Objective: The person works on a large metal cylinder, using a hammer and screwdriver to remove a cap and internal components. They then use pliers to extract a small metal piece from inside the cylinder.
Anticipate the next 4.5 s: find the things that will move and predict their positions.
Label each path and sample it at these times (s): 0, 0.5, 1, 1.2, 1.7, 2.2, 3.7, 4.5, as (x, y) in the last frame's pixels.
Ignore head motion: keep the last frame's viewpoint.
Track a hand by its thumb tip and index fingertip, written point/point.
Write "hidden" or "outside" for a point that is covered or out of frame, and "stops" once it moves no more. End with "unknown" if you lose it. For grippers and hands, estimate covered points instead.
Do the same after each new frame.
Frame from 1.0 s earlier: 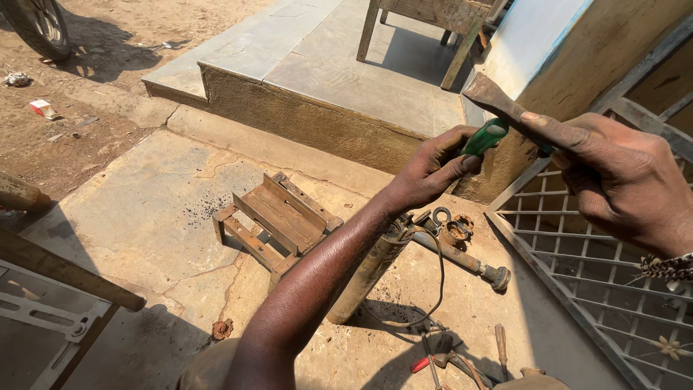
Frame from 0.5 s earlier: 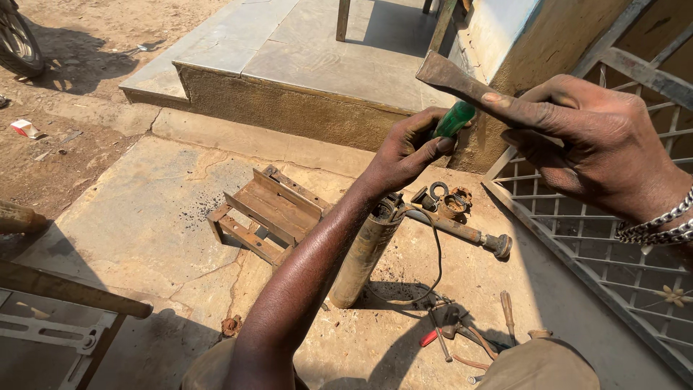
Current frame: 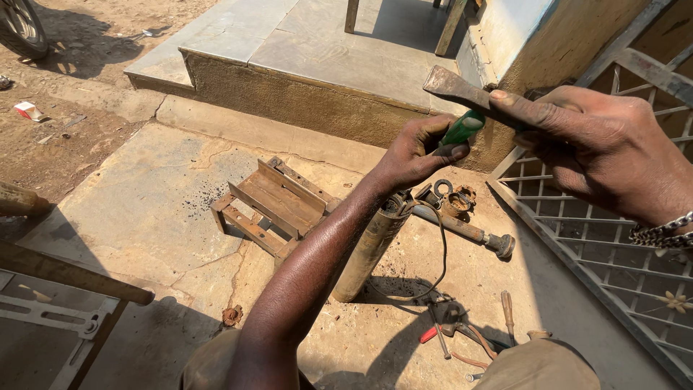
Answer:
green-handled screwdriver: (462, 130) (463, 116) (464, 110) (465, 103) (459, 89) (465, 92) (469, 121) (468, 115)
flat rusty metal striking tool: (479, 101) (488, 95) (492, 91) (546, 39) (515, 78) (513, 72) (505, 105) (522, 99)
left hand: (467, 153)/(467, 144) (465, 136)/(466, 133) (467, 130)/(467, 129) (465, 126)/(465, 126) (461, 116)/(467, 107) (463, 120)/(469, 112) (469, 146)/(471, 136) (466, 143)/(468, 130)
right hand: (542, 143)/(510, 92) (554, 134)/(516, 85) (561, 130)/(516, 90) (556, 103)/(540, 53) (546, 121)/(526, 79) (547, 114)/(530, 69) (556, 134)/(536, 93) (557, 144)/(537, 100)

